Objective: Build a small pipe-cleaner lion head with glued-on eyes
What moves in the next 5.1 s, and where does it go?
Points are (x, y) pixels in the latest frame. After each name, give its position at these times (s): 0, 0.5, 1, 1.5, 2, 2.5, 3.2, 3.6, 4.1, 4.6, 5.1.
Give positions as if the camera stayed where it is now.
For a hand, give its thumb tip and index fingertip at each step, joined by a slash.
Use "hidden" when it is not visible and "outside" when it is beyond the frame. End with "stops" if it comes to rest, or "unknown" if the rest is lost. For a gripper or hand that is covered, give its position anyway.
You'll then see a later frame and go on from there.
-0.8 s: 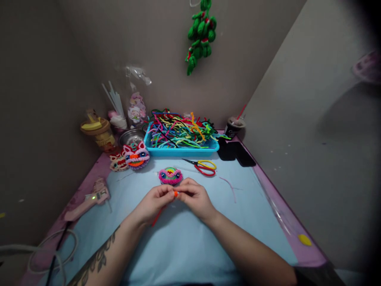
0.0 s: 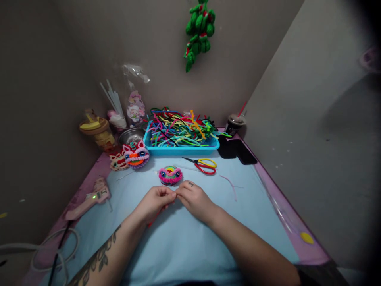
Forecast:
orange pipe cleaner: (175, 195) (175, 193) (175, 195) (178, 199) (177, 192) (175, 195) (167, 205) (175, 194) (176, 196) (172, 185) (167, 179)
left hand: (179, 196)/(173, 201) (177, 193)/(174, 199) (177, 194)/(174, 200) (179, 197)/(176, 204) (178, 191)/(173, 196) (178, 196)/(173, 199) (179, 196)/(174, 199) (178, 193)/(173, 199) (179, 195)/(173, 200) (168, 187)/(166, 191) (162, 181)/(161, 183)
right hand: (177, 193)/(174, 196) (177, 193)/(172, 189) (178, 193)/(175, 194) (178, 198)/(175, 199) (177, 193)/(174, 191) (179, 195)/(173, 193) (180, 195)/(173, 194) (181, 193)/(175, 191) (179, 197)/(175, 198) (182, 188)/(180, 179) (183, 184)/(182, 182)

